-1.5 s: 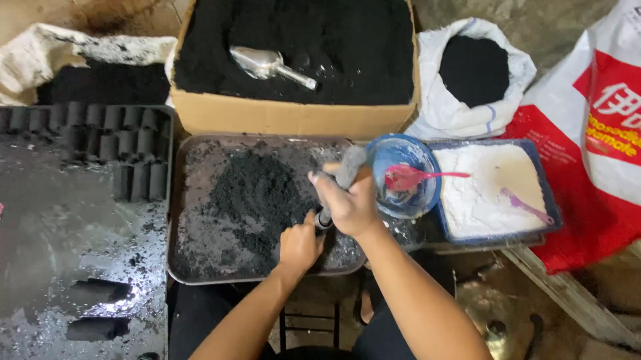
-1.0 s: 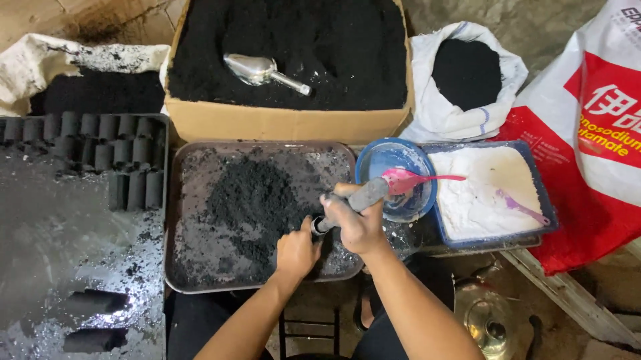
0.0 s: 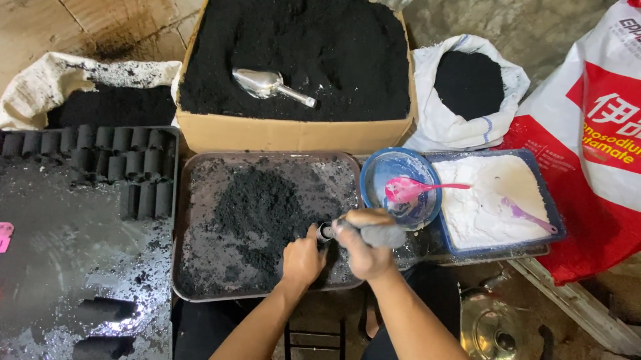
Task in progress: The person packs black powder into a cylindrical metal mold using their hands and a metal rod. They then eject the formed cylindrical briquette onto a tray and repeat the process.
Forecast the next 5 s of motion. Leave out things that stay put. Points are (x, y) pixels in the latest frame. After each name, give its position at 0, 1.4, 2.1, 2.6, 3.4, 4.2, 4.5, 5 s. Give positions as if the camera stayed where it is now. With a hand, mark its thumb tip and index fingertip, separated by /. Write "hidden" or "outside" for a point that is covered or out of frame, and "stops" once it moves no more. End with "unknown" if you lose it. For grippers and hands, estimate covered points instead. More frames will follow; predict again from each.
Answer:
cylindrical metal mold: (324, 234) (324, 237) (326, 235) (326, 238) (315, 235) (242, 252) (215, 258) (166, 263)
long dark metal rod: (363, 234) (357, 226) (454, 273) (418, 268) (410, 290) (374, 288) (341, 269) (268, 289)
left hand: (325, 250)/(312, 228) (325, 253)/(312, 227) (331, 248)/(311, 223) (319, 252)/(313, 235) (327, 242)/(322, 226) (236, 247)/(237, 240) (207, 251)/(214, 246) (159, 259)/(172, 255)
right hand: (338, 227)/(352, 250) (332, 217)/(355, 242) (445, 254)/(461, 260) (420, 252)/(415, 275) (406, 303)/(397, 277) (370, 305)/(375, 303) (352, 292)/(348, 298) (291, 315)/(304, 293)

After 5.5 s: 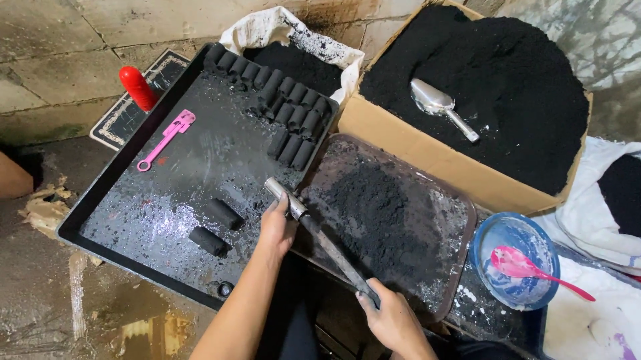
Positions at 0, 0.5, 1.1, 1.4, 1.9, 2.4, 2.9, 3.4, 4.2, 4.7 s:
cylindrical metal mold: (285, 198) (281, 196) (280, 193) (277, 191) (271, 195) (270, 194) (270, 195) stops
long dark metal rod: (340, 260) (337, 252) (335, 249) (331, 246) (324, 245) stops
left hand: (286, 194)/(285, 196) (279, 194)/(285, 191) (281, 189)/(276, 196) (277, 188)/(286, 187) (271, 190)/(280, 190) (272, 191)/(280, 192) (273, 192)/(276, 196) (270, 193)/(280, 189) (273, 195)/(282, 194) (274, 198)/(283, 196)
right hand: (360, 294)/(370, 280) (356, 284)/(367, 270) (354, 284)/(364, 268) (352, 278)/(364, 263) (345, 275)/(355, 263) (343, 276)/(356, 261) (342, 273)/(354, 260) (341, 272)/(353, 259) (339, 271)/(350, 258) (337, 267)/(348, 255)

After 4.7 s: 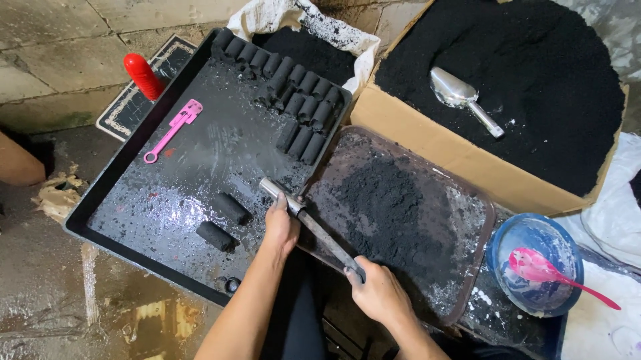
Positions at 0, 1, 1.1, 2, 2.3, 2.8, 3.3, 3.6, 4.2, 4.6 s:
cylindrical metal mold: (281, 196) (280, 196) (281, 195) (281, 196) (303, 205) (318, 218) (360, 226) (395, 220) (439, 223) (464, 260)
long dark metal rod: (333, 246) (313, 232) (316, 232) (323, 231) (323, 227) (341, 234) (463, 308) outside outside outside
left hand: (282, 195)/(292, 192) (281, 194)/(292, 192) (281, 193)/(290, 194) (282, 195)/(290, 193) (307, 206)/(315, 208) (318, 216)/(326, 218) (362, 221)/(368, 220) (395, 216)/(400, 218) (442, 230)/(434, 213) (469, 261)/(458, 253)
right hand: (348, 270)/(359, 257) (338, 261)/(345, 252) (337, 260)/(347, 249) (336, 259)/(346, 246) (333, 251)/(338, 258) (342, 249)/(343, 257) (384, 275)/(385, 286) (430, 300)/(436, 289) (487, 330)/(479, 331) (481, 302)/(490, 296)

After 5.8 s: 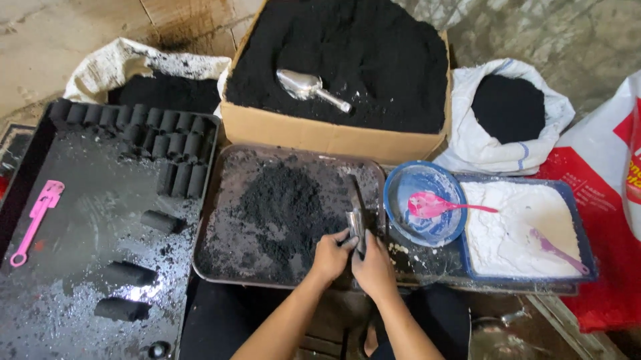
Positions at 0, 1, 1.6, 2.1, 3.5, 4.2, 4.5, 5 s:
long dark metal rod: (360, 210) (346, 218) stops
small pile of damp black powder: (281, 202) (281, 202) (281, 202) (282, 200) (279, 194) stops
left hand: (356, 238)/(354, 230) (312, 250)/(324, 230) (295, 264)/(256, 238) (295, 246)/(249, 207) (283, 277)/(265, 216) (274, 226)/(266, 187) (261, 217)/(270, 192) (270, 211)/(272, 183)
right hand: (356, 251)/(367, 229) (357, 240)/(368, 221) (349, 240)/(349, 224) (320, 234)/(334, 215) (298, 278)/(291, 231) (286, 222)/(291, 198) (292, 216)/(287, 200) (288, 198)/(280, 184)

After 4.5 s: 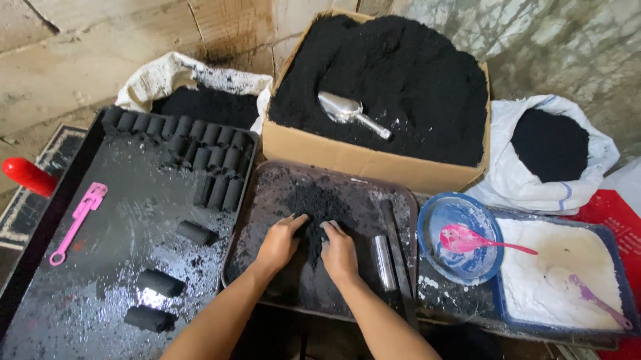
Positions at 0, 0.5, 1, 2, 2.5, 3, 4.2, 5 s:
small pile of damp black powder: (316, 210) (313, 212) (318, 214) (317, 215) (314, 219) (313, 217) (311, 216) (313, 225)
left hand: (296, 239)/(306, 215) (307, 235)/(310, 206) (315, 225)/(300, 191) (305, 236)/(319, 212) (300, 250)/(310, 209) (296, 238)/(307, 208) (309, 245)/(276, 219) (319, 188)/(310, 181)
right hand: (326, 240)/(323, 224) (325, 222)/(318, 207) (336, 212)/(347, 197) (330, 232)/(324, 212) (317, 252)/(319, 218) (320, 241)/(318, 215) (331, 240)/(347, 225) (319, 208)/(324, 197)

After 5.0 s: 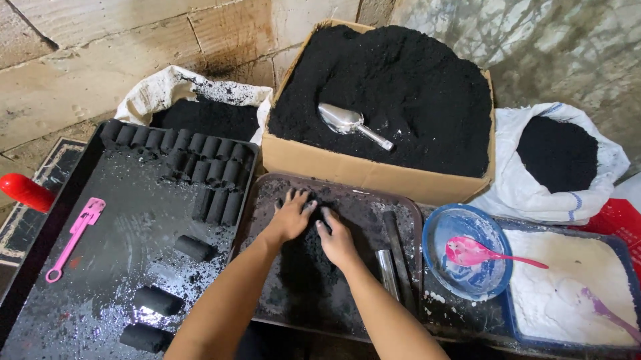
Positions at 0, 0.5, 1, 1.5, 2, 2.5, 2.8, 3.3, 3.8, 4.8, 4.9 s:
left hand: (316, 200)/(307, 192) (301, 204)/(297, 197) (300, 261)/(304, 221) (294, 247)/(304, 221) (297, 245)/(304, 231) (299, 251)/(305, 234) (293, 240)/(301, 231) (307, 299)/(300, 233) (316, 290)/(294, 225) (316, 265)/(294, 218) (314, 268)/(295, 219)
right hand: (317, 221)/(322, 208) (318, 202)/(319, 191) (310, 248)/(308, 220) (315, 233)/(308, 216) (329, 239)/(315, 224) (321, 251)/(311, 230) (320, 235)/(313, 225) (317, 283)/(314, 239) (322, 273)/(323, 231) (316, 245)/(329, 224) (317, 246)/(324, 225)

